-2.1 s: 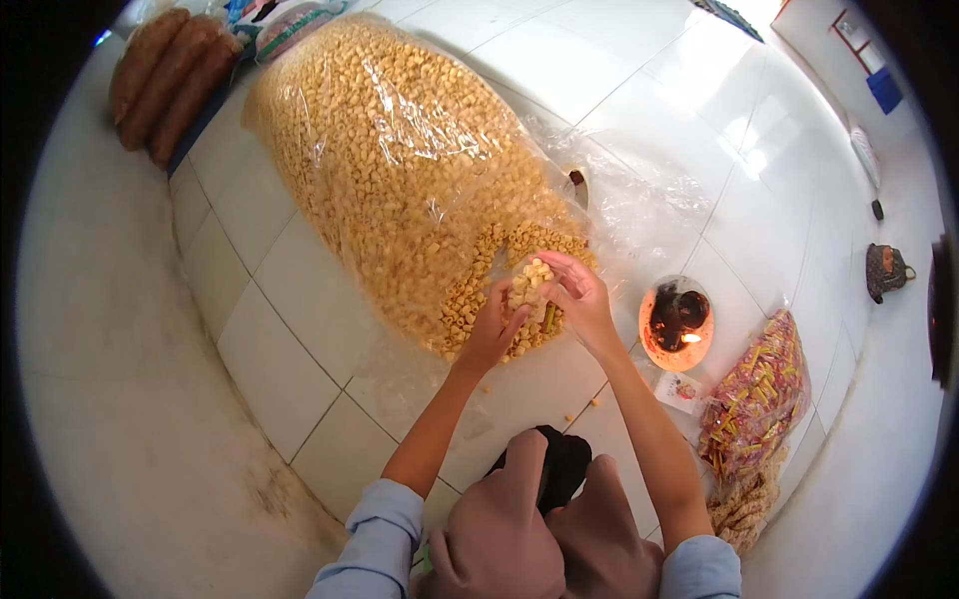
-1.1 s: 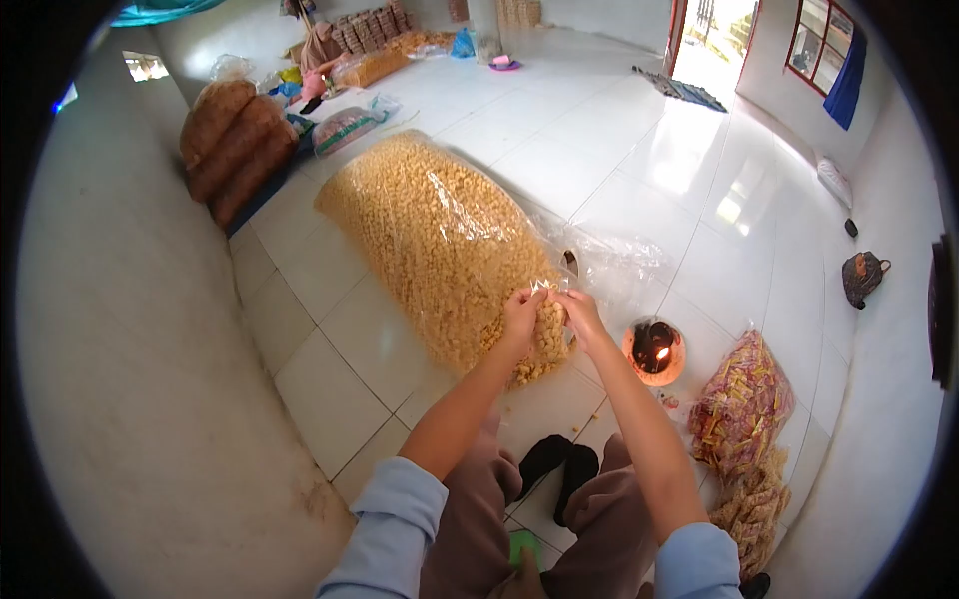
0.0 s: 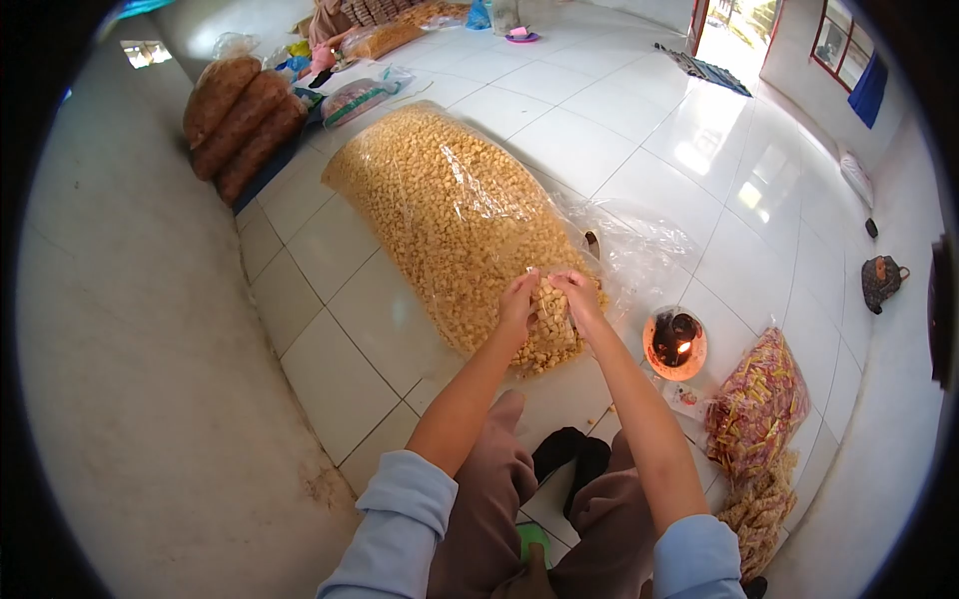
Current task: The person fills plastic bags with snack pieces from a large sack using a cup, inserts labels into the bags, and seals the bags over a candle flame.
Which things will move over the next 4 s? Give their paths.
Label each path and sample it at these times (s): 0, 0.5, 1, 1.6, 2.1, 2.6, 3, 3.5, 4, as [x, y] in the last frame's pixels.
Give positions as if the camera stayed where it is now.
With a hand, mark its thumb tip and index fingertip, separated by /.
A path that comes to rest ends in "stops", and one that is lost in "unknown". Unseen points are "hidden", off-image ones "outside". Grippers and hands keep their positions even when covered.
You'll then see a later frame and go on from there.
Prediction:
small clear snack bag with label: [550, 307] [550, 300] [552, 302] [552, 307] [551, 310] [548, 310] [555, 305] [656, 310] [717, 370]
left hand: [538, 273]/[536, 275] [539, 267]/[540, 266] [545, 277]/[545, 277] [541, 273]/[545, 280] [541, 282]/[542, 290] [537, 276]/[539, 278] [551, 270]/[553, 272] [655, 272]/[652, 271] [723, 321]/[714, 326]
right hand: [551, 276]/[550, 278] [563, 268]/[561, 269] [552, 289]/[554, 287] [555, 276]/[556, 290] [555, 275]/[553, 278] [551, 281]/[549, 280] [562, 270]/[561, 268] [683, 283]/[678, 287] [727, 360]/[747, 348]

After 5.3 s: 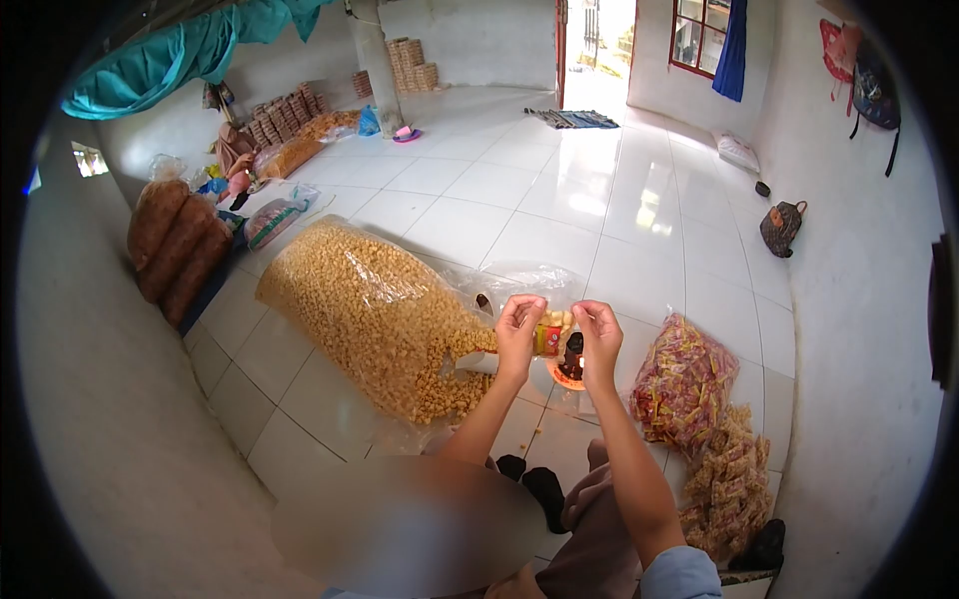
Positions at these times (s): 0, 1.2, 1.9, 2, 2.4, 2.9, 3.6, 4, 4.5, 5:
small clear snack bag with label: [551, 334] [557, 338] [555, 350] [560, 361] [573, 389] [580, 401] [583, 390] [584, 385] [589, 383] [595, 377]
left hand: [540, 302]/[540, 300] [537, 308]/[534, 304] [554, 328]/[551, 320] [553, 327]/[549, 322] [567, 364]/[566, 366] [569, 379]/[570, 382] [565, 377]/[565, 380] [567, 374]/[566, 376] [572, 371]/[571, 373] [586, 377]/[585, 376]
right hand: [577, 308]/[577, 305] [582, 312]/[581, 305] [576, 328]/[577, 324] [580, 328]/[584, 321] [585, 363]/[581, 364] [587, 380]/[585, 383] [585, 372]/[583, 375] [589, 368]/[586, 368] [593, 365]/[592, 365] [604, 372]/[605, 365]

